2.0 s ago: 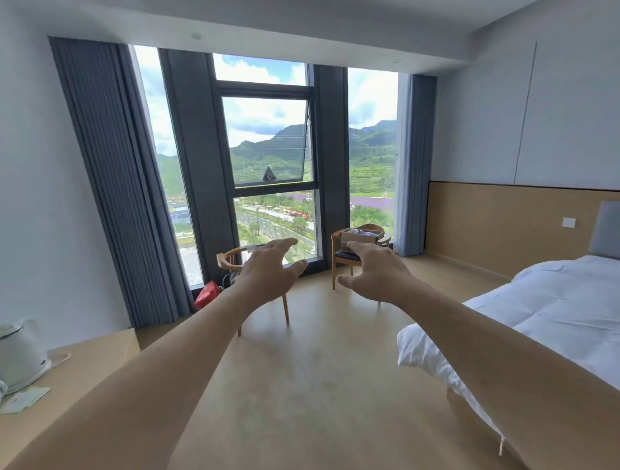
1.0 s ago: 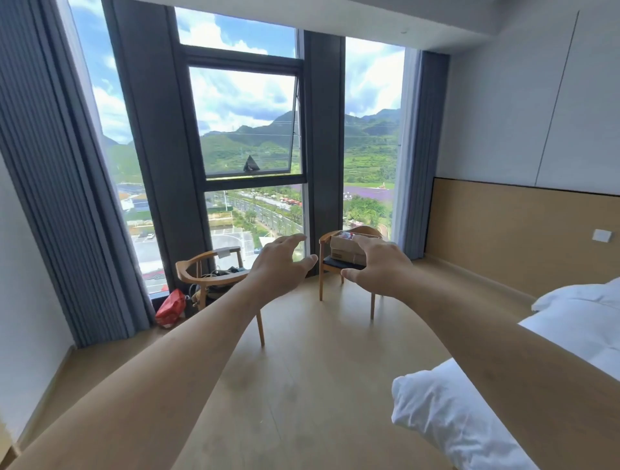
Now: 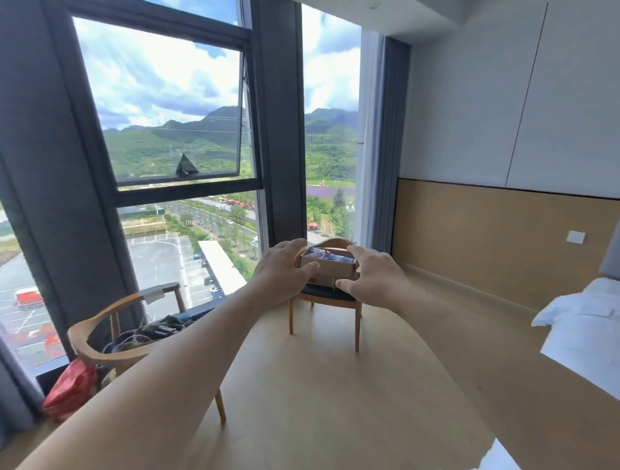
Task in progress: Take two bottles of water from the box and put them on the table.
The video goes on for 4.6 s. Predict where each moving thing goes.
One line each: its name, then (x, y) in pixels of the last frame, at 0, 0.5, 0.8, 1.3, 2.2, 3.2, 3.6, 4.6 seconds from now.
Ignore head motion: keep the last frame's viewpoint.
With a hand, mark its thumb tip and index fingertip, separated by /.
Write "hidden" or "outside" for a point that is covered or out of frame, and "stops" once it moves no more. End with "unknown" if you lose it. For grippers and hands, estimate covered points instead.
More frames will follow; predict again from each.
left hand: (314, 260)/(305, 237) (317, 228)/(308, 212) (331, 206)/(323, 194) (325, 202)/(320, 194) (319, 191)/(316, 185) (326, 220)/(325, 218) (320, 240)/(320, 240) (318, 257)/(320, 255)
right hand: (335, 281)/(347, 247) (333, 234)/(339, 215) (344, 215)/(350, 199) (335, 209)/(342, 196) (321, 197)/(326, 189) (330, 223)/(336, 221) (325, 241)/(330, 242) (329, 257)/(334, 255)

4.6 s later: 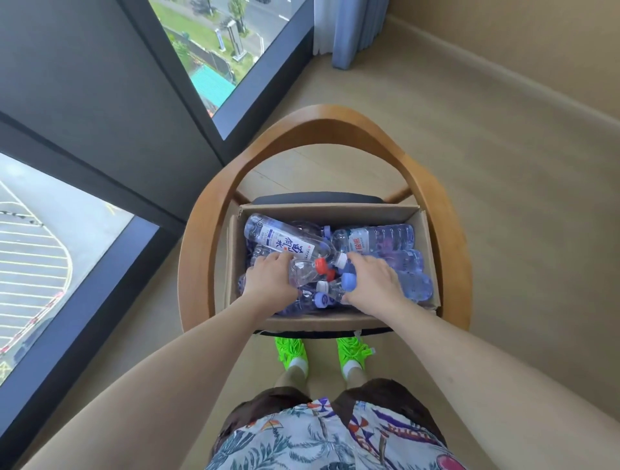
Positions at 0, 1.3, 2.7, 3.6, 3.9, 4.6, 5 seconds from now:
blue-capped water bottle: (393, 286) (397, 273) (425, 276) (377, 150) (336, 103) hidden hidden
blue-capped water bottle: (392, 262) (370, 259) (383, 250) (299, 100) (229, 89) hidden hidden
left hand: (298, 289)/(292, 256) (360, 264)/(355, 248) (384, 262)/(374, 225) (282, 8)/(263, 17) outside unknown
right hand: (344, 295)/(350, 257) (392, 270)/(401, 264) (407, 251)/(417, 249) (343, 76)/(369, 95) outside/(323, 7) unknown

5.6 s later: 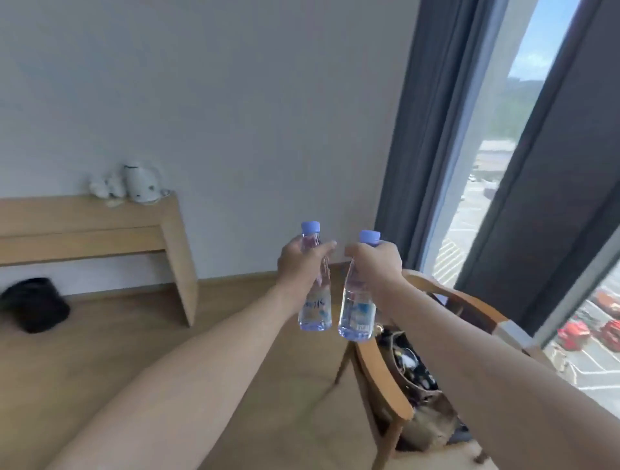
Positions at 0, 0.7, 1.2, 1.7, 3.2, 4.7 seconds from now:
blue-capped water bottle: (360, 288) (186, 209) (78, 200) (16, 189) (35, 168) (64, 175)
blue-capped water bottle: (313, 279) (145, 207) (36, 200) outside (10, 168) (51, 173)
left hand: (334, 243)/(322, 250) (148, 182)/(142, 190) (43, 177)/(39, 184) outside (25, 159)/(26, 165) (58, 171)/(53, 171)
right hand: (348, 252)/(352, 254) (166, 192)/(169, 193) (56, 184)/(62, 187) outside/(2, 178) (38, 161)/(43, 163) (68, 171)/(71, 170)

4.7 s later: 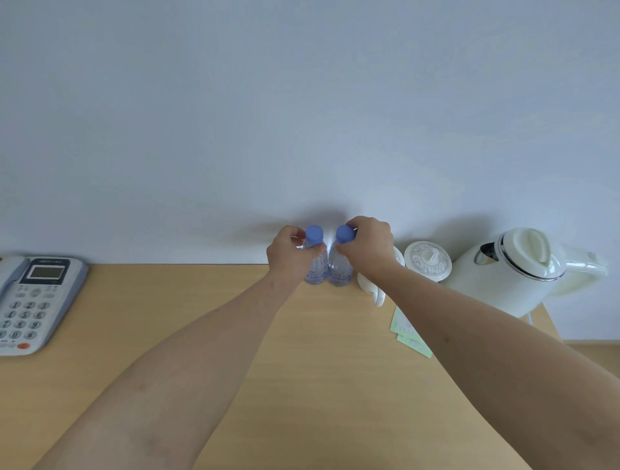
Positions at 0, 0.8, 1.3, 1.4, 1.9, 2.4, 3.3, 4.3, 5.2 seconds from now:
blue-capped water bottle: (341, 259) (341, 258) (328, 274) (328, 274) (328, 274) hidden hidden hidden hidden
blue-capped water bottle: (315, 258) (313, 259) (293, 285) (293, 285) (293, 285) hidden hidden hidden hidden
left hand: (323, 243)/(306, 236) (319, 244)/(304, 230) (342, 237)/(337, 196) (362, 253)/(360, 206) outside unknown
right hand: (346, 243)/(345, 233) (348, 241)/(353, 217) (362, 249)/(386, 214) (383, 270)/(415, 229) outside unknown

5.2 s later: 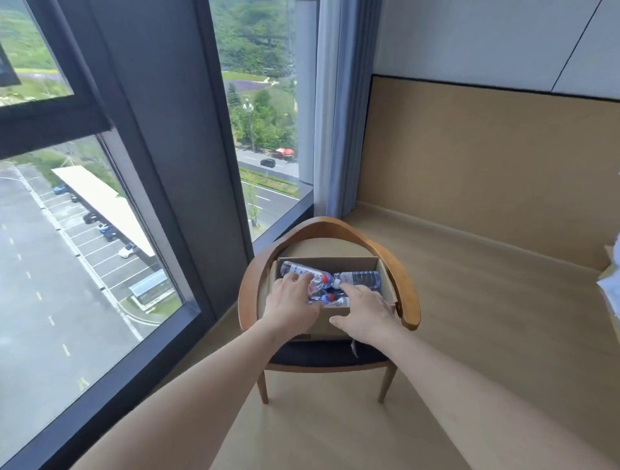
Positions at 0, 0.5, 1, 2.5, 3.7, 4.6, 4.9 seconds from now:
red-capped water bottle with red label: (312, 285) (312, 285) (307, 290) (310, 260) (389, 235) outside hidden
red-capped water bottle with red label: hidden hidden hidden (334, 253) (423, 263) hidden hidden
left hand: (321, 298)/(308, 271) (314, 281)/(303, 263) (307, 289)/(305, 276) (318, 247)/(311, 242) (414, 219)/(407, 221) unknown
right hand: (328, 314)/(342, 280) (325, 293)/(335, 284) (325, 288)/(330, 296) (351, 228)/(351, 231) (427, 229)/(437, 227) unknown

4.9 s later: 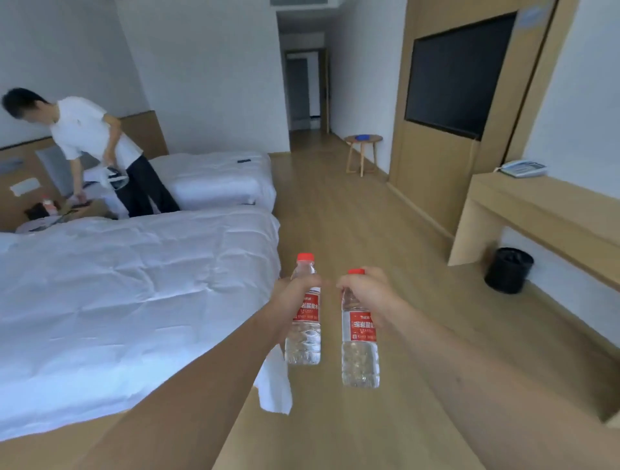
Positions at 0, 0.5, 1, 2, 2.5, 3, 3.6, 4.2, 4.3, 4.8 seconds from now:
red-capped water bottle with red label: (304, 311) (401, 242) (465, 233) (562, 186) (570, 166) (605, 168) outside outside stops
red-capped water bottle with red label: (359, 329) (443, 270) (498, 261) (586, 203) (587, 182) outside outside outside stops
left hand: (330, 286)/(322, 289) (428, 226)/(421, 233) (493, 222)/(486, 226) (592, 170)/(583, 180) (596, 153)/(588, 163) outside/(619, 162) outside outside stops
right hand: (342, 293)/(345, 288) (441, 238)/(444, 238) (505, 233)/(505, 236) (589, 182)/(595, 184) (594, 166)/(598, 167) outside outside outside stops

